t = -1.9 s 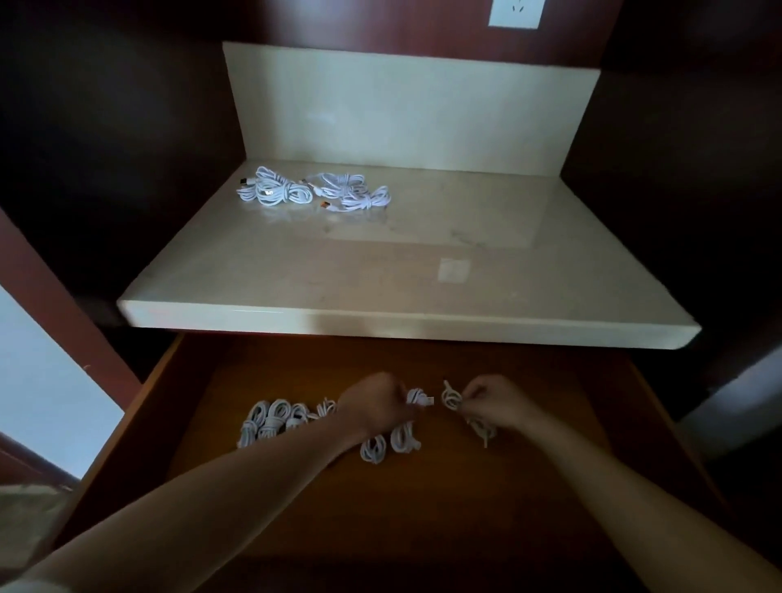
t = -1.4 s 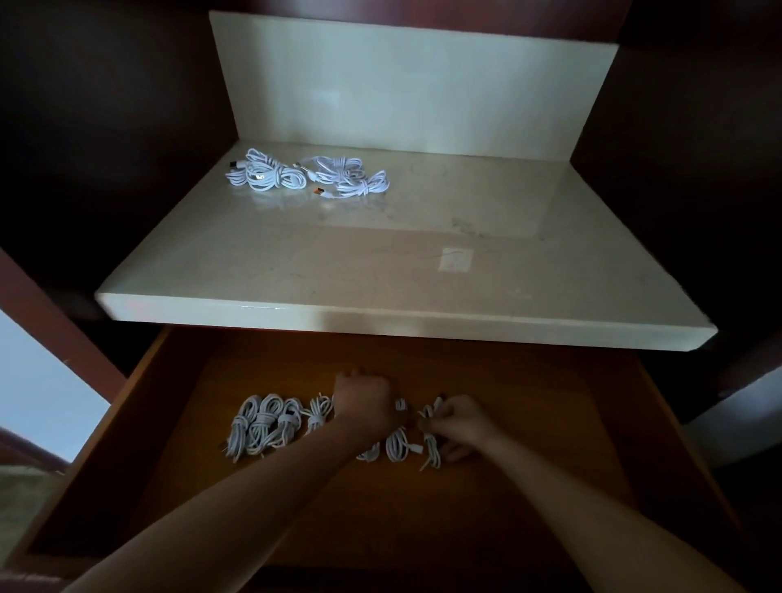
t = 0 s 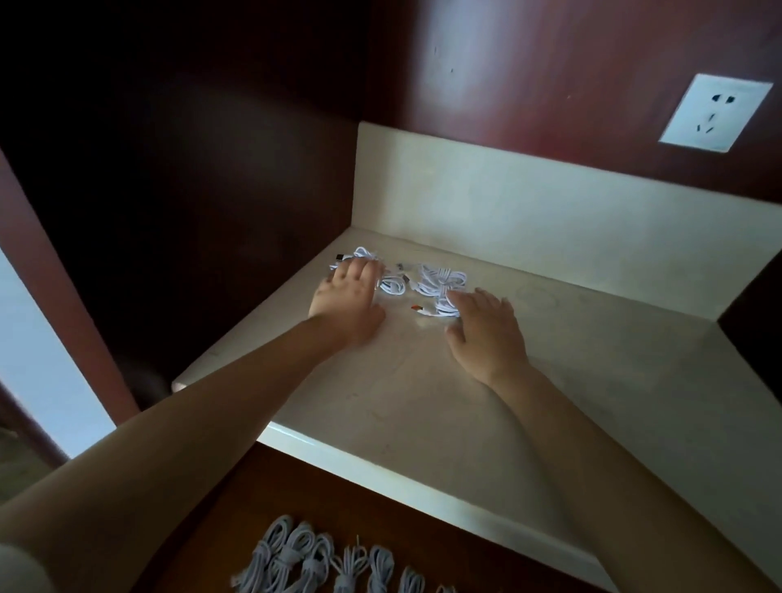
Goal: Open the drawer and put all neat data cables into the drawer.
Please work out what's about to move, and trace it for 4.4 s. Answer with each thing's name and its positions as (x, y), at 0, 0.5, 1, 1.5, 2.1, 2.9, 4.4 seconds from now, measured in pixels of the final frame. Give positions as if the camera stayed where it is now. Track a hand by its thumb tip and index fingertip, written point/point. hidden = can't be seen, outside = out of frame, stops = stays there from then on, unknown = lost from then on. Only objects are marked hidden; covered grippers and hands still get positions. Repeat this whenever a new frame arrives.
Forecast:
coiled white cable: (385, 282) (385, 286) (391, 313) (499, 563) outside outside hidden
coiled white cable: (442, 307) (448, 314) (466, 348) outside outside outside hidden
coiled white cable: (351, 292) (351, 292) (351, 292) (351, 292) (351, 292) (351, 292) (359, 307)
left hand: (379, 303)/(380, 260) (373, 297)/(381, 276) (383, 323)/(387, 307) outside/(522, 520) outside outside/(506, 588) (353, 320)/(354, 291)
right hand: (453, 325)/(449, 297) (454, 326)/(455, 305) (464, 353)/(464, 334) (569, 588)/(581, 582) outside outside (428, 313)/(437, 279)

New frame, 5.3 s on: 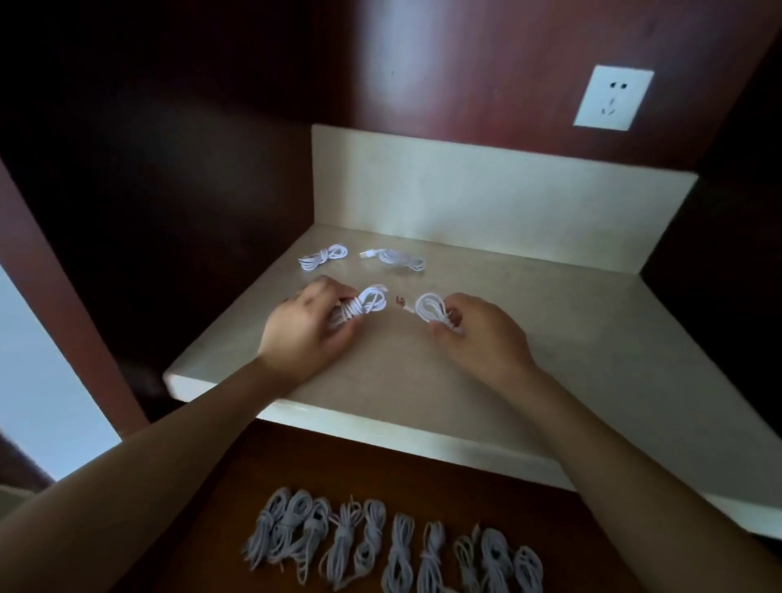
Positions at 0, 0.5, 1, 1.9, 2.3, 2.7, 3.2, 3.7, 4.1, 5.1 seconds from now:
coiled white cable: (357, 306) (554, 542) outside outside stops
coiled white cable: (435, 312) (625, 588) outside outside stops
coiled white cable: (324, 257) (324, 257) (324, 257) (324, 257) (324, 257) (324, 257) (337, 252) (332, 254) (358, 268) outside
coiled white cable: (397, 258) (397, 258) (397, 258) (397, 258) (397, 258) (397, 258) (400, 257) (391, 267) (416, 268) outside
left hand: (357, 315)/(351, 297) (549, 559)/(552, 521) (595, 590)/outside (540, 575)/(541, 574) (420, 399)/(421, 395) (351, 297)/(355, 274) (341, 265)/(331, 240) (320, 264)/(314, 253) (355, 277)/(357, 266) (594, 589)/(594, 528)
right hand: (435, 322)/(443, 320) (579, 547)/(603, 549) outside (576, 576)/(569, 546) (481, 427)/(464, 403) (416, 305)/(405, 279) (412, 259)/(408, 237) (403, 265)/(405, 266) (418, 279)/(422, 285) outside

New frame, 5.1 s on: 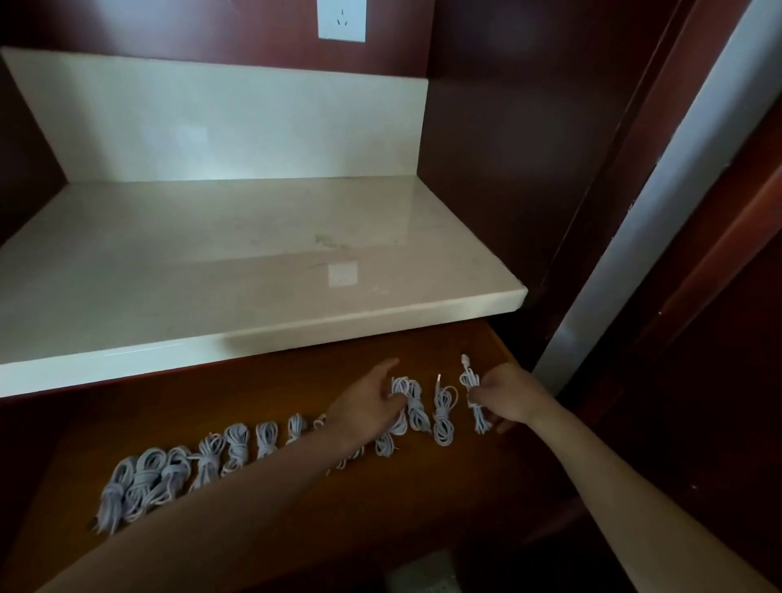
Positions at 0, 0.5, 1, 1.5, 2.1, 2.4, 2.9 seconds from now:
wooden drawer: (281, 465) (281, 465) (281, 465) (281, 465) (309, 435) (308, 416) (310, 402)
coiled white cable: (398, 403) (403, 408) (386, 415) (386, 415) (386, 415) (386, 415) hidden
coiled white cable: (474, 395) (472, 410) (453, 430) (453, 430) (453, 430) (453, 430) hidden
left hand: (404, 391)/(400, 355) (410, 399)/(396, 381) (391, 411)/(387, 387) (282, 526)/(287, 517) (290, 591)/(256, 573) (284, 502)/(259, 491) (278, 401)/(249, 326)
right hand: (467, 392)/(477, 408) (460, 398)/(463, 395) (428, 383)/(441, 396) (332, 511)/(340, 513) (333, 518)/(360, 533) (323, 488)/(335, 461) (315, 395)/(326, 310)

